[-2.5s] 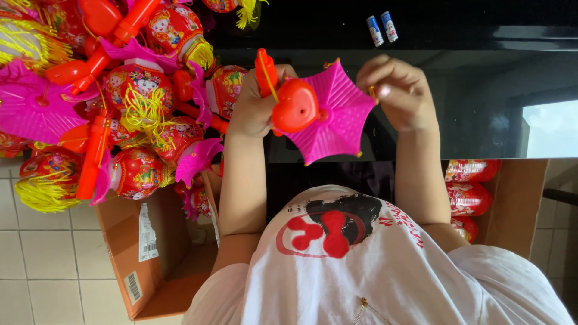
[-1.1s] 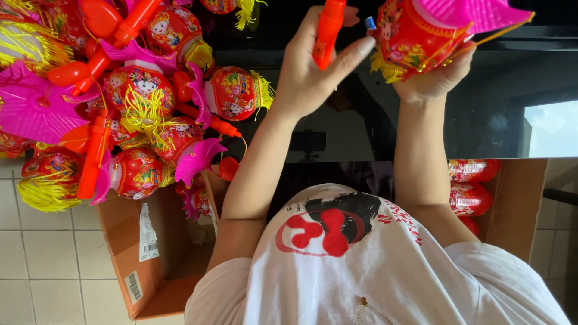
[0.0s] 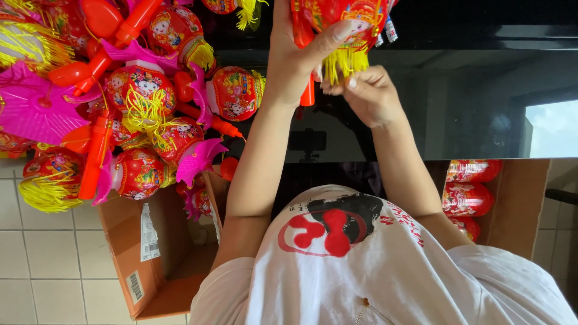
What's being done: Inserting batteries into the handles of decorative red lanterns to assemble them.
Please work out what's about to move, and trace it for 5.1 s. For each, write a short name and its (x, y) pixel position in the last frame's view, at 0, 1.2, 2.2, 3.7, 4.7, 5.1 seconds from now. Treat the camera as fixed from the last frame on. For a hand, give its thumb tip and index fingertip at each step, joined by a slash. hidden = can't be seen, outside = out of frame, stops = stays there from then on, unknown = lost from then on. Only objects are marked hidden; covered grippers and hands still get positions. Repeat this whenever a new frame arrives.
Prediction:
red lantern with pink roof and yellow tassel: (348, 20) (325, 47) (375, 80) (334, 43) (311, 75) (311, 77)
red plastic lantern handle: (304, 54) (286, 84) (303, 58) (268, 40) hidden hidden
left hand: (343, 30)/outside (292, 61)/(301, 68) (330, 78)/(341, 23) (296, 16)/(297, 16) (280, 41)/(279, 9) (277, 44)/(279, 13)
right hand: (346, 83)/(338, 84) (342, 108)/(330, 87) (372, 135)/(359, 43) (366, 87)/(361, 69) (351, 104)/(350, 110) (353, 102)/(336, 90)

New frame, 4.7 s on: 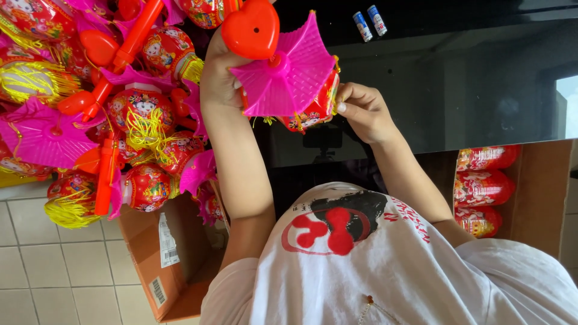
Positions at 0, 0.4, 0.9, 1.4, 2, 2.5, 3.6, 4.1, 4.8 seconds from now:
red lantern with pink roof and yellow tassel: (294, 81) (294, 83) (303, 76) (320, 70) (329, 44) (325, 62) (330, 68) (339, 59) (294, 73)
red plastic lantern handle: hidden hidden (246, 42) (259, 43) (252, 38) (275, 42) (249, 51) (256, 52) (254, 59)
left hand: (259, 52)/(256, 21) (257, 55)/(256, 24) (271, 49)/(272, 14) (290, 36)/outside outside outside (237, 4)/outside (252, 2)/outside (265, 32)/(270, 28)
right hand: (338, 105)/(338, 111) (337, 103)/(321, 93) (351, 116)/(353, 36) (331, 129)/(326, 25) (318, 80)/(341, 21) (317, 96)/(322, 45) (366, 83)/(316, 62) (313, 95)/(378, 42) (323, 120)/(368, 27)

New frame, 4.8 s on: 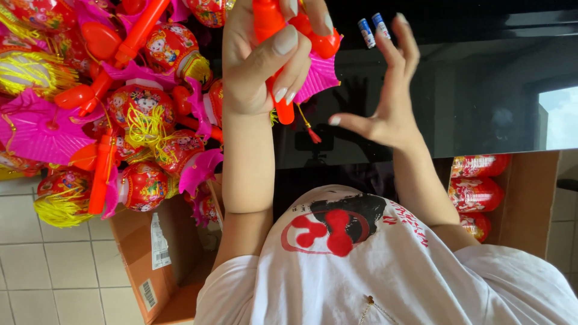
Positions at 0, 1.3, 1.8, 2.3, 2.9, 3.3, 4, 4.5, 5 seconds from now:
red lantern with pink roof and yellow tassel: (309, 74) (340, 61) (306, 85) (271, 63) stops
red plastic lantern handle: (275, 59) (288, 96) (348, 52) (376, 67) (365, 60) (361, 53) (369, 50) (367, 54) (364, 53)
left hand: (290, 31)/(293, 28) (282, 65)/(307, 41) (348, 25)/(350, 6) (380, 45)/(376, 34) (358, 36)/(371, 20) (350, 31)/(361, 15) (349, 33)/(354, 20) stops
right hand: (329, 122)/(378, 33) (374, 47)/(332, 39) (339, 90)/(351, 56) (393, 93)/(375, 75) (374, 78)/(369, 70) (375, 73)/(370, 68) (400, 62)/(396, 44) (398, 65)/(384, 57) (388, 69)/(380, 60)

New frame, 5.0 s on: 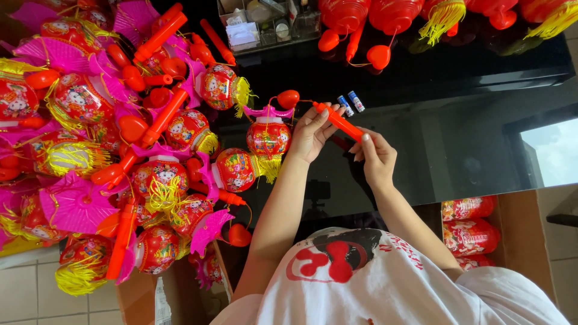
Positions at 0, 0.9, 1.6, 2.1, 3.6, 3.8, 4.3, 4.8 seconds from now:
red plastic lantern handle: (343, 125) (322, 123) (326, 126) (328, 129) (329, 127) (328, 127) (326, 127) (325, 121)
blue and white battery: (345, 106) (345, 106) (344, 105) (347, 117) hidden hidden hidden hidden
blue and white battery: (356, 101) (356, 101) (356, 101) (356, 101) (340, 110) (332, 118) (331, 114) (329, 111)
left hand: (327, 111)/(330, 103) (316, 107)/(318, 111) (317, 109)/(322, 116) (320, 115)/(322, 120) (321, 113)/(321, 119) (320, 112)/(321, 119) (319, 110)/(320, 117) (312, 108)/(318, 113)
right hand: (364, 136)/(357, 129) (352, 125)/(350, 119) (348, 112)/(348, 105) (354, 119)/(355, 105) (342, 111)/(346, 100) (336, 117)/(333, 110) (329, 126)/(327, 115) (323, 126)/(332, 104)

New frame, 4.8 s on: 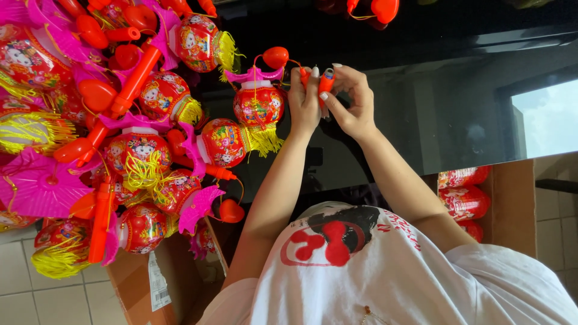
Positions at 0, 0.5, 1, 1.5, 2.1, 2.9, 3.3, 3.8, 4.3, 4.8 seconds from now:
red plastic lantern handle: (325, 87) (329, 89) (316, 86) (342, 83) (328, 89) (325, 84) (325, 83) (327, 85) stops
blue and white battery: (330, 74) (323, 70) (316, 66) (352, 57) hidden hidden hidden hidden hidden hidden
left hand: (309, 71)/(316, 76) (316, 72)/(321, 79) (303, 67)/(312, 74) (294, 67)/(317, 67) (307, 66)/(311, 59) (313, 68)/(318, 55) (315, 70)/(321, 56) stops
right hand: (324, 93)/(334, 66) (324, 91)/(331, 80) (323, 93)/(340, 66) (339, 86)/(342, 75) (326, 95)/(332, 90) (333, 92)/(327, 89) (332, 92)/(329, 91) (326, 96)/(334, 98) (329, 93)/(332, 93) (324, 94)/(332, 84)

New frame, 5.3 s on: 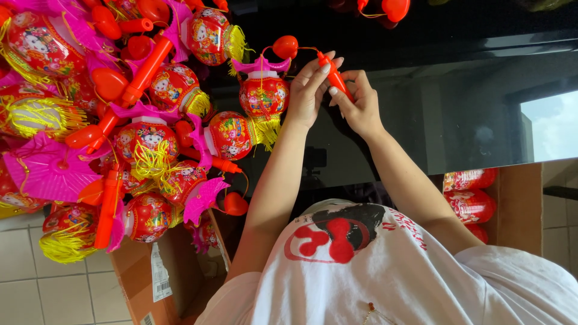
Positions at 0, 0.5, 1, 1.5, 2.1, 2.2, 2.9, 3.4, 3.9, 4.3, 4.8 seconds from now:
red plastic lantern handle: (337, 81) (338, 82) (338, 83) (338, 83) (344, 93) (339, 87) (340, 97) stops
left hand: (327, 68)/(332, 54) (329, 69)/(335, 55) (330, 69)/(335, 56) (329, 68)/(335, 56) (329, 69)/(336, 57) (330, 69)/(335, 57) (333, 74)/(334, 67) (336, 77)/(335, 73) stops
right hand: (332, 89)/(338, 81) (331, 91)/(334, 83) (328, 93)/(342, 80) (334, 89)/(342, 76) (345, 79)/(334, 84) (327, 98)/(340, 83) (344, 78)/(321, 96) (345, 79)/(332, 104) (344, 82)/(335, 107) (342, 86)/(334, 107) (341, 86)/(337, 110)

